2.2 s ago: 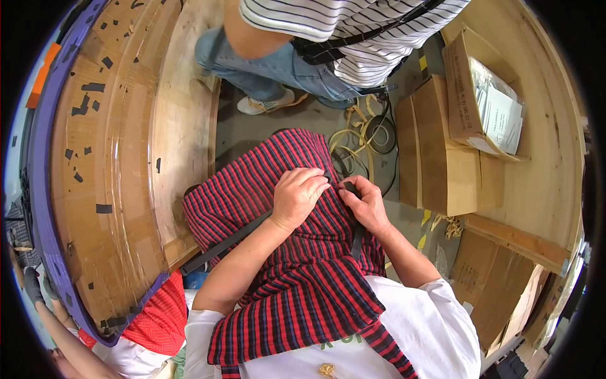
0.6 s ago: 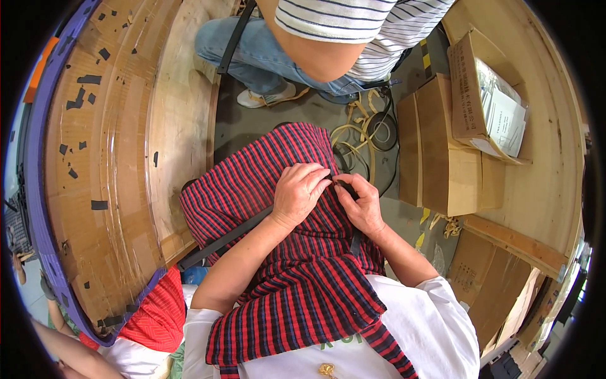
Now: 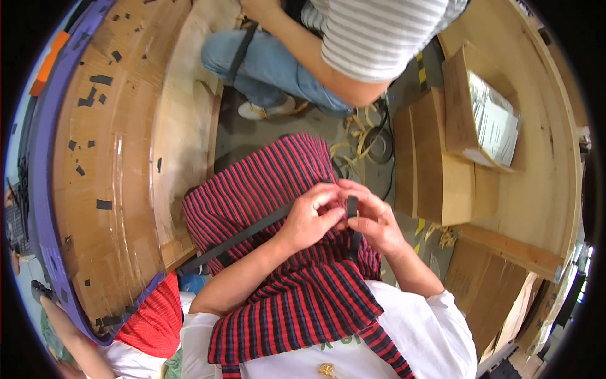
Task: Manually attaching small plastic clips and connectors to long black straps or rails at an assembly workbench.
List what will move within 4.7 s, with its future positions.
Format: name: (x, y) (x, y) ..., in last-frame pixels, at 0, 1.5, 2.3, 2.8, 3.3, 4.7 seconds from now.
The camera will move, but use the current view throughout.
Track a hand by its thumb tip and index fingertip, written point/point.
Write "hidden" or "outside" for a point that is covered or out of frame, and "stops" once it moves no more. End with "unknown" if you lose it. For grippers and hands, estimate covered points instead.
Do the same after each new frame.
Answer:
black foam tape with yellow backing: (352, 207) (321, 215) (332, 218) (344, 211) (336, 220) (335, 199)
left hand: (341, 213)/(346, 200) (315, 229)/(320, 221) (316, 232)/(327, 224) (298, 201)/(294, 180) (328, 222)/(325, 218) (322, 183)/(318, 183)
right hand: (352, 227)/(344, 199) (344, 211)/(315, 194) (341, 233)/(338, 210) (343, 215)/(336, 215) (334, 224)/(328, 225) (339, 207)/(335, 218)

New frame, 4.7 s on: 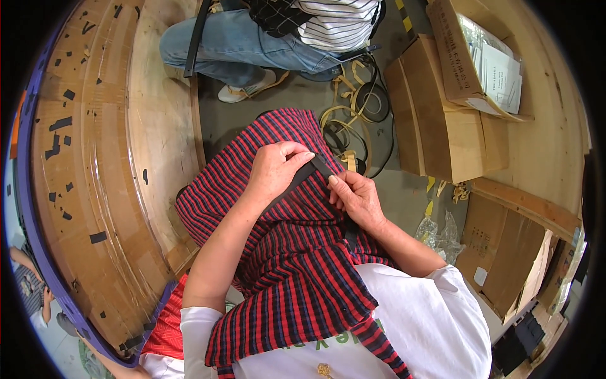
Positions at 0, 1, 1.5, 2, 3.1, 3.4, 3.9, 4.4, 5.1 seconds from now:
long black rubber strip: (270, 205) (234, 235) (251, 212) (224, 236) (245, 225) (257, 223) (261, 222) (231, 242) (235, 241)
black foam tape with yellow backing: (327, 171) (325, 168) (325, 166) (335, 176) (318, 172) (357, 204) (311, 178) (317, 186) (319, 198)
left hand: (309, 155)/(305, 156) (314, 159)/(307, 149) (317, 174)/(312, 152) (296, 213)/(286, 184) (312, 215)/(289, 191) (329, 216)/(307, 195) (326, 204)/(308, 192) (314, 220)/(319, 207) (322, 233)/(323, 228)
right hand: (332, 179)/(331, 190) (328, 174)/(333, 188) (326, 170)/(331, 184) (303, 205)/(308, 199) (319, 194)/(324, 196) (343, 166)/(340, 172) (316, 212)/(310, 188) (319, 218)/(315, 197) (325, 240)/(315, 219)

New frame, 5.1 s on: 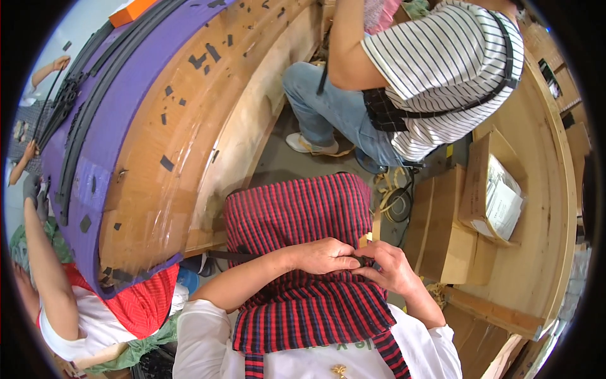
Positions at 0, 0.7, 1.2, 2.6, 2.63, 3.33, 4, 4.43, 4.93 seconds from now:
long black rubber strip: (246, 257) (244, 258) (285, 260) (273, 264) (273, 264) (272, 266) (267, 252) (249, 255) (246, 256)
black foam tape with yellow backing: (366, 240) (354, 235) (366, 239) (358, 241) (358, 241) (358, 242) (358, 226) (356, 216) (356, 216)
left hand: (355, 266)/(350, 267) (350, 265)/(341, 266) (349, 256)/(343, 249) (343, 260)/(339, 259) (343, 260)/(339, 258) (347, 265)/(340, 261) (331, 226)/(319, 236) (331, 225)/(320, 246) (333, 226)/(320, 249)
right hand: (355, 272)/(358, 252) (354, 267)/(353, 251) (360, 256)/(359, 240) (356, 248)/(357, 248) (356, 247)/(357, 247) (355, 246)/(355, 249) (353, 236)/(351, 225) (341, 241)/(344, 229) (342, 244)/(345, 232)

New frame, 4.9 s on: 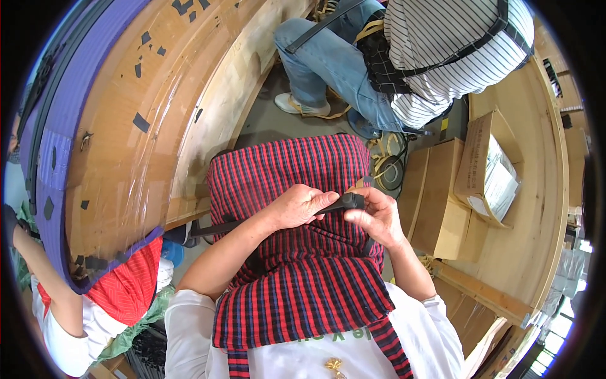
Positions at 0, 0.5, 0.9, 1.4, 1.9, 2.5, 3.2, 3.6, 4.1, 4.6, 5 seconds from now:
long black rubber strip: (237, 226) (233, 227) (228, 228) (255, 227) (274, 232) (263, 226) (279, 221) (276, 225) hidden (81, 29) (79, 37)
black foam tape with yellow backing: (362, 184) (359, 187) (356, 192) (358, 191) (360, 204) (378, 201) (378, 195) (392, 191) (371, 187) (379, 192) (373, 186)
left hand: (336, 194)/(319, 218) (336, 197)/(320, 224) (334, 203)/(314, 233) (337, 218)/(322, 220) (345, 232)/(332, 223) (352, 228)/(346, 214) (257, 237)/(245, 217) (227, 265)/(207, 249) unknown
right hand: (346, 214)/(348, 201) (349, 220)/(350, 209) (347, 228)/(348, 213) (357, 231)/(353, 206) (354, 211)/(355, 211) (384, 207)/(380, 196) (378, 199)/(378, 197) (398, 174)/(390, 180) (333, 178)/(337, 180) (344, 183)/(345, 181) (337, 182)/(339, 179)

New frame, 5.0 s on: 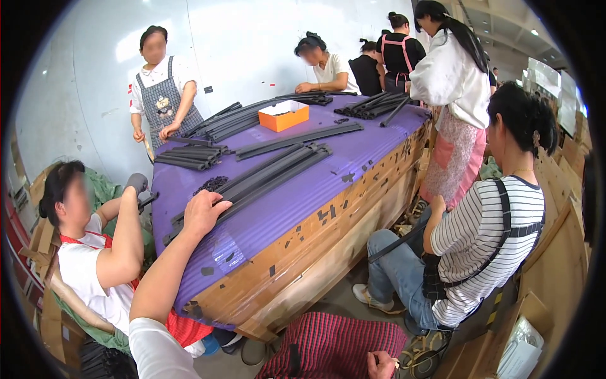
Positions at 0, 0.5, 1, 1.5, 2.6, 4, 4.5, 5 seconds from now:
long black rubber strip: (298, 138) (298, 138) (301, 135) (294, 136) (354, 350) (332, 359) (357, 362) (360, 362)
black foam tape with yellow backing: (397, 363) (393, 352) hidden hidden (397, 375) (404, 359) (384, 373) outside
left hand: (228, 204)/(219, 200) (232, 199)/(220, 201) (263, 143)/(264, 140) (271, 150)/(267, 145) (241, 344)/(257, 334) (189, 260)/(199, 254) (205, 178)/(207, 171) (206, 182)/(208, 177)
right hand: (371, 355)/(374, 354) (370, 344)/(372, 344) (368, 343)/(371, 342) (370, 330)/(372, 329) (448, 334)/(430, 327) (409, 356)/(409, 352) (402, 361)/(402, 359) (404, 359)/(404, 357)

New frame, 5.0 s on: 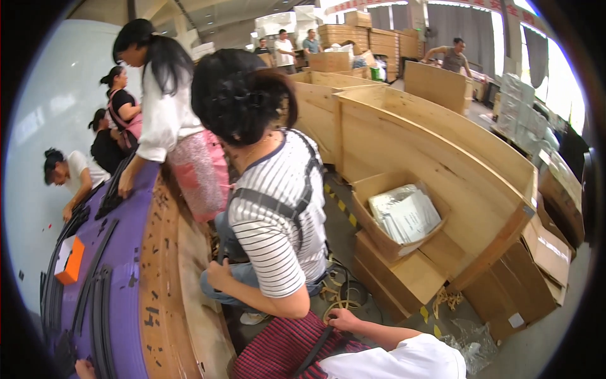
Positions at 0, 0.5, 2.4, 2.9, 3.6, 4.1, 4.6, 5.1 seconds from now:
long black rubber strip: (312, 354) (310, 356) (309, 355) (309, 355) (314, 359) (310, 363) (307, 362) (306, 367)

